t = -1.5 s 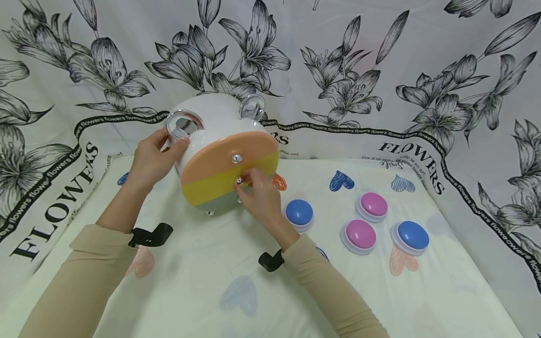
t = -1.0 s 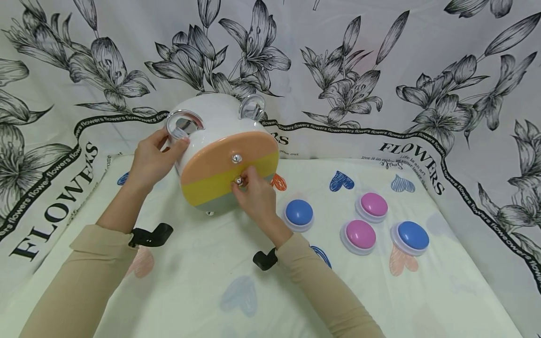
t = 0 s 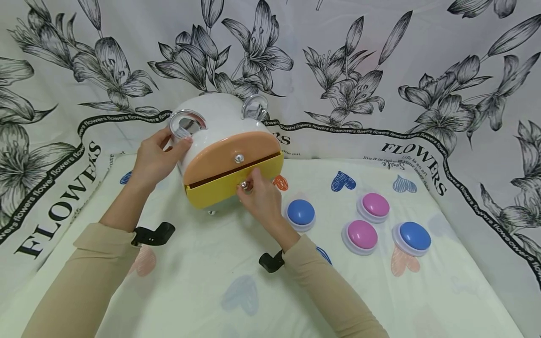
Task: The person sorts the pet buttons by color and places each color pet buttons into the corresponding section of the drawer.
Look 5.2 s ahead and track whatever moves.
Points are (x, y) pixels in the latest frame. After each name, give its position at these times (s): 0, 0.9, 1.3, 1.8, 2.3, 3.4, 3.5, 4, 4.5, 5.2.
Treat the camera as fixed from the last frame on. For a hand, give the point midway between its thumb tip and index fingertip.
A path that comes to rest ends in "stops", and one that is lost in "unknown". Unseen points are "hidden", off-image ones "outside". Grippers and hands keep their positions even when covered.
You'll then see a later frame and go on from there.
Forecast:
yellow drawer: (232, 186) (240, 192) (243, 197) (245, 200) stops
right hand: (237, 185) (247, 201) (252, 213) (254, 219) (257, 224) (259, 227) (263, 225) (302, 203) (305, 203) (296, 211)

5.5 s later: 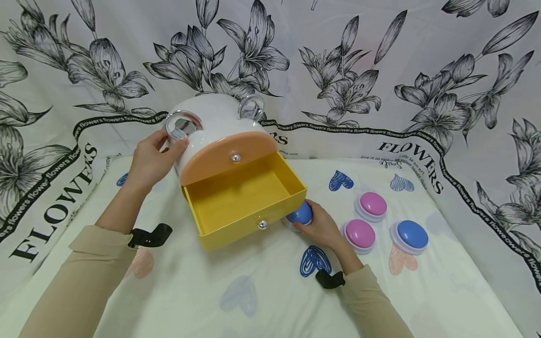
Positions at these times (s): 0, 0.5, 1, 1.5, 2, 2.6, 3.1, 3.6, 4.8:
blue pet button: (298, 215) (308, 208) (320, 189) (323, 171) (310, 162) (278, 172) (256, 182) (239, 192) (213, 205)
right hand: (294, 212) (302, 206) (316, 187) (321, 170) (309, 160) (274, 169) (250, 180) (232, 191) (207, 204)

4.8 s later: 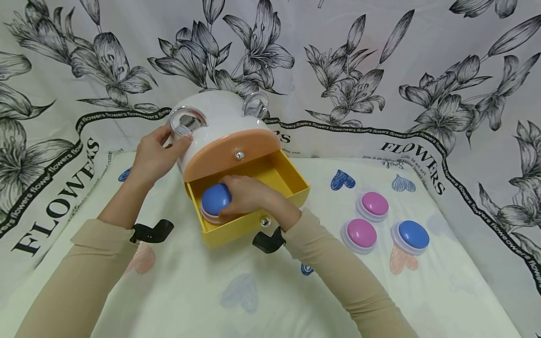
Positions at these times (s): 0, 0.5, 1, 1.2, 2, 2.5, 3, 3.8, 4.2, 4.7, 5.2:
right hand: (211, 201) (211, 201) (214, 195) (218, 194) (279, 179) (331, 186) (374, 197) (410, 223) (413, 235) (415, 237) (414, 230)

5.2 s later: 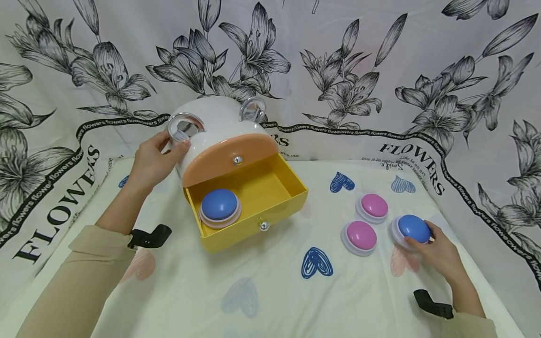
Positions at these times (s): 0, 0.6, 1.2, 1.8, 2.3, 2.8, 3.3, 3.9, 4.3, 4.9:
blue pet button: (412, 231) (391, 208) (363, 186) (332, 169) (297, 166) (278, 173) (266, 179) (257, 187) stops
right hand: (414, 231) (393, 207) (363, 183) (330, 167) (295, 164) (274, 171) (260, 176) (250, 185) (252, 186) (249, 180)

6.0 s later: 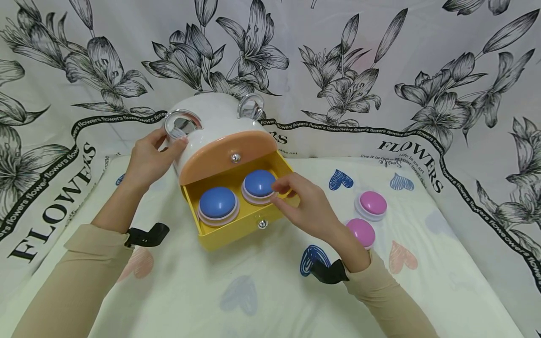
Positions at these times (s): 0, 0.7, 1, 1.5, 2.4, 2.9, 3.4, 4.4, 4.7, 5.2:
yellow drawer: (244, 203) (244, 203) (244, 203) (244, 203) (241, 199) (237, 193) (233, 188) (227, 182) stops
right hand: (267, 195) (261, 223) (258, 226) (254, 226) (251, 214) (243, 201) (236, 191) (230, 182) stops

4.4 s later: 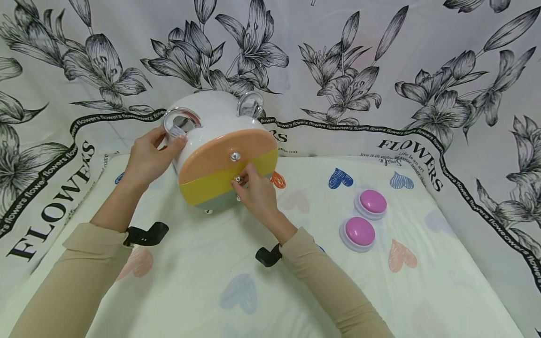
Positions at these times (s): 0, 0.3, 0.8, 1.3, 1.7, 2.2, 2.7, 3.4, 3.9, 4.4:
grey-green drawer: (226, 200) (226, 200) (226, 200) (226, 200) (226, 200) (228, 199) (228, 199) (230, 201) (236, 201) (240, 204)
right hand: (229, 180) (229, 180) (229, 179) (231, 182) (235, 192) (233, 199) (233, 198) (234, 200) (240, 208) (245, 216)

